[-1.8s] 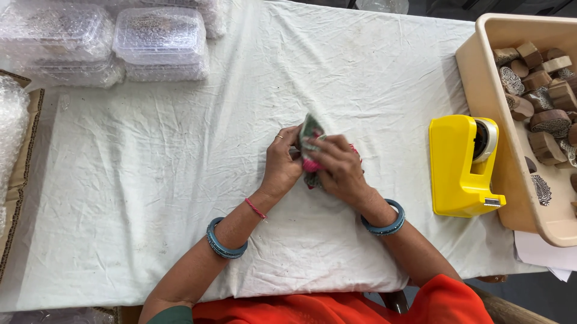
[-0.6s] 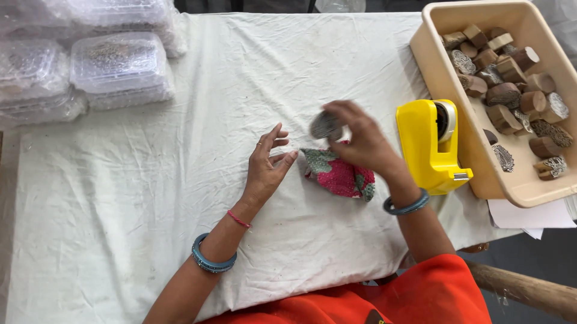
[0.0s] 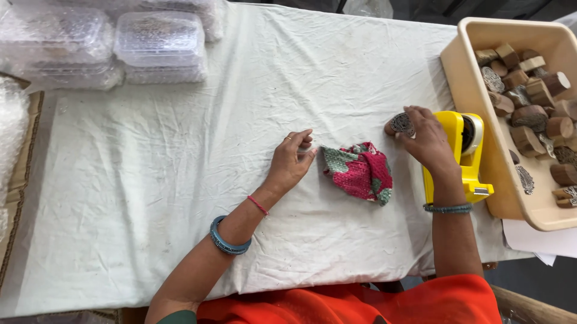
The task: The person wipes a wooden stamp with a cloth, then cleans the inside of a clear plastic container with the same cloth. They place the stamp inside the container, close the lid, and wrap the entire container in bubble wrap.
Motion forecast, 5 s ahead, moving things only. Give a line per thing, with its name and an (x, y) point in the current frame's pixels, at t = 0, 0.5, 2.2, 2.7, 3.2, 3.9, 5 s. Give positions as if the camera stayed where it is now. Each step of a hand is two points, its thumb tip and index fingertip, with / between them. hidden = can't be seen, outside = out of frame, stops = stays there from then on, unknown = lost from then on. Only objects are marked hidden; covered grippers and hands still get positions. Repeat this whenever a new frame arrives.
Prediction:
pink and green patterned cloth: (357, 172) (328, 173) (332, 178) (334, 173) (328, 171) (374, 138) (277, 136)
left hand: (315, 150)/(311, 129) (221, 239)/(226, 213) unknown
right hand: (398, 133)/(406, 107) (317, 187)/(313, 154) (325, 179)/(327, 158) (326, 177)/(328, 156) (321, 190)/(329, 147) (370, 138)/(395, 119) (279, 138)/(273, 132)

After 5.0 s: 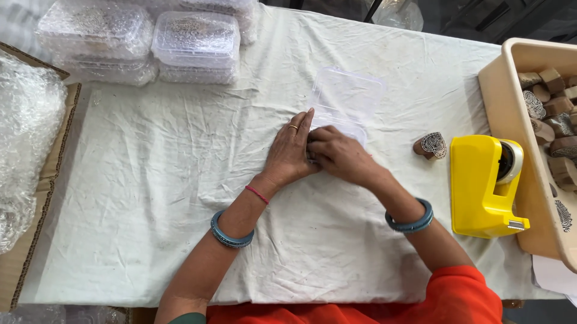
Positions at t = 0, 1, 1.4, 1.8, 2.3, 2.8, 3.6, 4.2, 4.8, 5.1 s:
pink and green patterned cloth: (313, 155) (338, 135) (336, 149) (316, 145) (344, 133) (352, 97) (311, 99) (330, 144) (368, 121) (363, 133)
clear plastic container with hinged lid: (343, 119) (338, 130) (339, 128) (337, 125) (336, 131) (335, 134) (338, 140) (337, 127) (344, 123) (351, 123)
left hand: (321, 163)/(311, 108) (322, 174)/(317, 114) (322, 174)/(314, 109) (321, 173)/(311, 106) (320, 176)/(311, 107) (320, 174)/(311, 108) (320, 173)/(316, 120) (321, 173)/(313, 107) (318, 165)/(327, 110) (322, 167)/(331, 115)
right hand: (315, 157)/(309, 150) (340, 142)/(338, 140) (338, 153)/(336, 127) (319, 159)/(308, 138) (348, 151)/(344, 145) (360, 108)/(352, 88) (314, 113)/(308, 105) (342, 151)/(329, 138) (338, 145)/(330, 139) (340, 160)/(325, 158)

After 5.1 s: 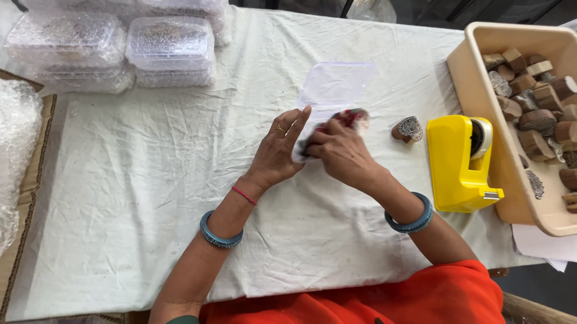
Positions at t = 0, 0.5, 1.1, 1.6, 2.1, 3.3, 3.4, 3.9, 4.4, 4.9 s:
pink and green patterned cloth: (341, 124) (370, 137) (352, 150) (354, 113) (329, 133) (357, 130) (360, 138) (338, 162) (345, 134) (325, 138)
clear plastic container with hinged lid: (329, 114) (332, 127) (312, 110) (327, 118) (295, 95) (346, 136) (346, 137) (324, 112) (341, 125) (302, 140)
left hand: (305, 160)/(309, 107) (312, 160)/(322, 120) (314, 153)/(287, 100) (320, 162)/(301, 103) (313, 141)/(272, 99) (324, 183)/(326, 124) (323, 184)/(328, 126) (320, 168)/(303, 109) (322, 171)/(310, 115) (291, 131)/(305, 120)
right hand: (322, 152)/(307, 151) (344, 152)/(343, 148) (365, 142)/(349, 130) (363, 108)/(355, 100) (343, 136)/(339, 111) (380, 116)/(354, 111) (383, 115)/(362, 112) (348, 145)/(335, 132) (360, 115)/(357, 114) (331, 125)/(339, 126)

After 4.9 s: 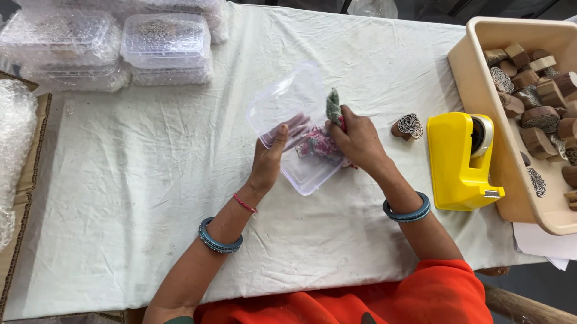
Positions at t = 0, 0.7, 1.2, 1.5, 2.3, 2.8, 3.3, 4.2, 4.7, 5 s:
pink and green patterned cloth: (323, 135) (294, 153) (338, 142) (299, 153) (335, 140) (298, 123) (281, 148) (362, 118) (302, 140) (344, 143)
clear plastic container with hinged lid: (299, 137) (274, 118) (273, 115) (282, 118) (292, 158) (294, 163) (293, 161) (296, 166) (302, 185) (289, 183)
left hand: (288, 128)/(303, 117) (254, 118)/(248, 100) (257, 116)/(264, 98) (274, 124)/(286, 107) (282, 135)/(285, 121) (289, 145)/(286, 111) (257, 119)/(286, 115) (261, 119)/(269, 140) (279, 126)/(269, 144) (264, 119)/(258, 141)
right hand: (329, 121)/(337, 123) (293, 165)/(288, 144) (344, 153)/(342, 126) (299, 143)/(300, 127) (333, 144)/(330, 125) (309, 139)/(294, 113) (290, 166)/(273, 148) (364, 107)/(359, 97) (301, 128)/(294, 125) (333, 121)/(327, 114)

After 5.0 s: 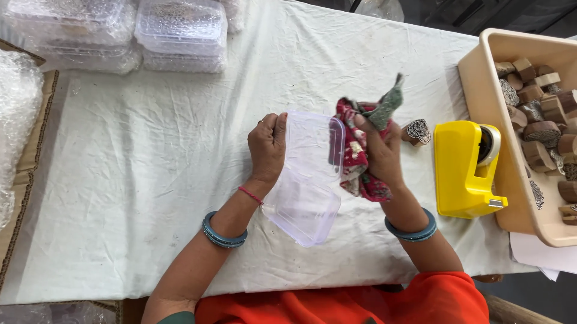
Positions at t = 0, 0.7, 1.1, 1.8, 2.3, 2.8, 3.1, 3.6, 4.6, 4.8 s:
carved heart-shaped wooden stamp: (416, 132) (416, 132) (416, 132) (416, 132) (416, 132) (416, 132) (416, 132) (424, 134) (330, 132) (331, 131)
pink and green patterned cloth: (362, 144) (339, 163) (351, 151) (386, 176) (409, 164) (392, 181) (394, 204) stops
clear plastic container with hinged lid: (305, 180) (302, 171) (325, 152) (318, 128) (330, 123) (336, 121) stops
left hand: (285, 114)/(276, 135) (272, 107)/(268, 123) (297, 119)/(308, 120) (288, 95)/(295, 97) (310, 108)/(294, 83) (332, 157)/(315, 110) (331, 158)/(313, 108) (332, 157)/(310, 103) stops
right hand: (355, 121)/(349, 113) (333, 164)/(340, 136) (345, 134)/(351, 138) (377, 162)/(396, 128) (352, 158)/(350, 149) (376, 170)/(391, 135) (389, 201)/(382, 177) (425, 147)/(432, 117) (330, 145)/(329, 117) (342, 132)/(343, 106)

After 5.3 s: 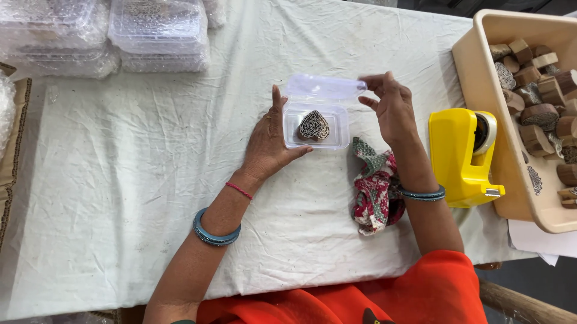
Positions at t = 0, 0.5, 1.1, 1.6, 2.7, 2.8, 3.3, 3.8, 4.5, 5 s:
clear plastic container with hinged lid: (317, 117) (316, 125) (314, 128) (313, 127) (312, 128) (312, 126) (312, 123) (310, 118) (301, 124) (301, 124)
left hand: (314, 154)/(274, 87) (279, 109)/(289, 101) (294, 141)/(295, 119) (299, 157)/(293, 120) (295, 153)/(290, 121) (295, 154)/(291, 107) (294, 148)/(293, 102) (292, 142)/(286, 103) outside outside
right hand: (386, 77)/(369, 77) (347, 144)/(343, 128) (331, 158)/(332, 115) (324, 163)/(332, 111) (323, 159)/(334, 109) (321, 163)/(337, 103) (323, 155)/(341, 101) (318, 152)/(323, 110) (310, 155)/(314, 116) (314, 153)/(318, 116)

